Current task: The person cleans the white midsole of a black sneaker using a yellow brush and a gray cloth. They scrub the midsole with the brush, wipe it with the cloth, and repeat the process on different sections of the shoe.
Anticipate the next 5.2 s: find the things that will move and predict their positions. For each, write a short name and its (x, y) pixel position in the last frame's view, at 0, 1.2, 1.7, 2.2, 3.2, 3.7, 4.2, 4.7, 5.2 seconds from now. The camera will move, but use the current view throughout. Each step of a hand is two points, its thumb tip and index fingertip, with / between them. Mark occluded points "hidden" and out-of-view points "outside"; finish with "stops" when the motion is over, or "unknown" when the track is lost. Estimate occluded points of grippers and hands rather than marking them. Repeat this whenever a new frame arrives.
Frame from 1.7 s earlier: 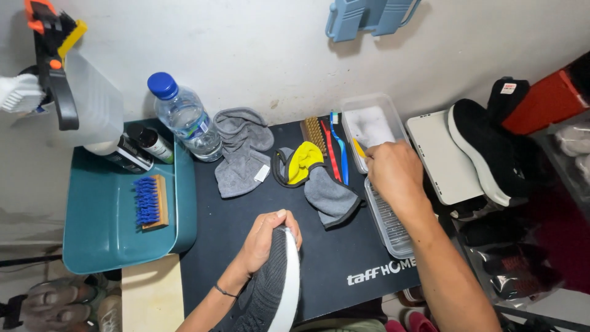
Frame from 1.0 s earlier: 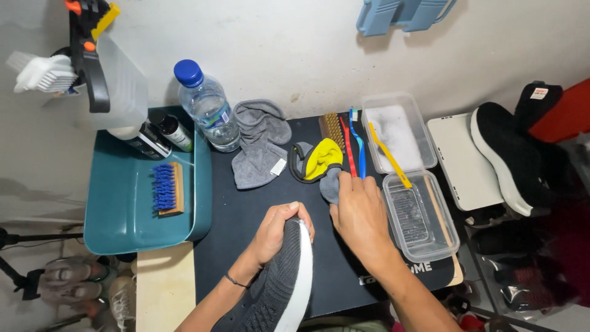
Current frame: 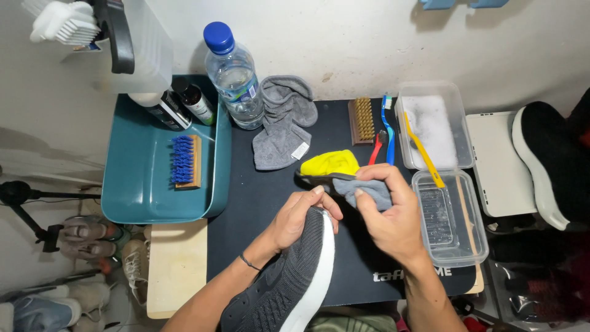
gray and yellow cloth: (347, 179) (333, 182) (333, 195) (334, 195) (331, 225) (341, 230) (339, 243) (340, 226) (339, 219)
left hand: (321, 187)/(342, 217) (314, 182)/(328, 198) (319, 190)/(319, 164) (319, 189)/(320, 165) (316, 184)/(307, 199) (317, 186)/(320, 205) (320, 190)/(317, 211) stops
right hand: (359, 190)/(361, 179) (338, 201)/(332, 192) (365, 206)/(342, 200) (367, 199)/(354, 193) (326, 234)/(343, 233) (340, 230)/(345, 231) (327, 248)/(339, 257) (327, 229)/(337, 223) (337, 211)/(339, 210)

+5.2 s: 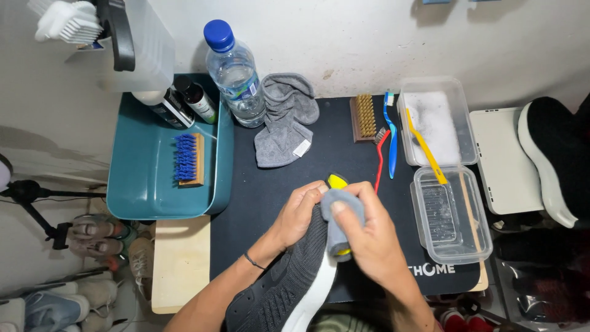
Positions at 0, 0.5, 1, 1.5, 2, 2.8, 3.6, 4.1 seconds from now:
gray and yellow cloth: (339, 214) (342, 210) (337, 214) (353, 213) (346, 230) (355, 235) (350, 212) (340, 237)
right hand: (337, 206)/(340, 205) (336, 201)/(340, 204) (326, 212)/(330, 213) (358, 203)/(356, 197) (341, 227)/(347, 232) (356, 226)/(363, 225) (344, 196)/(350, 206) (331, 233)/(342, 238)

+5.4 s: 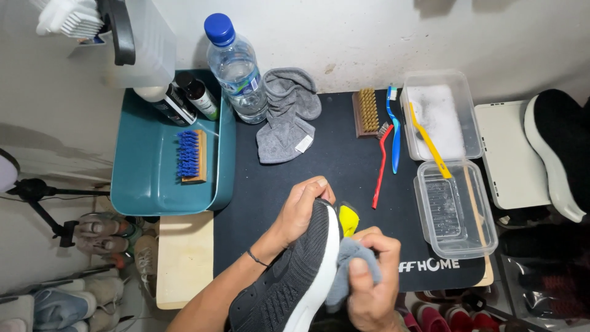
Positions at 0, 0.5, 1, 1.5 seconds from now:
black sneaker with white midsole: (292, 275) (294, 274) (294, 262) (313, 255)
gray and yellow cloth: (348, 255) (359, 233) (321, 131) (321, 131)
left hand: (323, 181)/(323, 205) (325, 184)/(323, 207) (295, 155)/(301, 183) (301, 148)/(294, 172)
right hand: (358, 262)/(361, 246) (381, 211)/(371, 213) (325, 156)/(337, 141) (338, 202)/(319, 184)

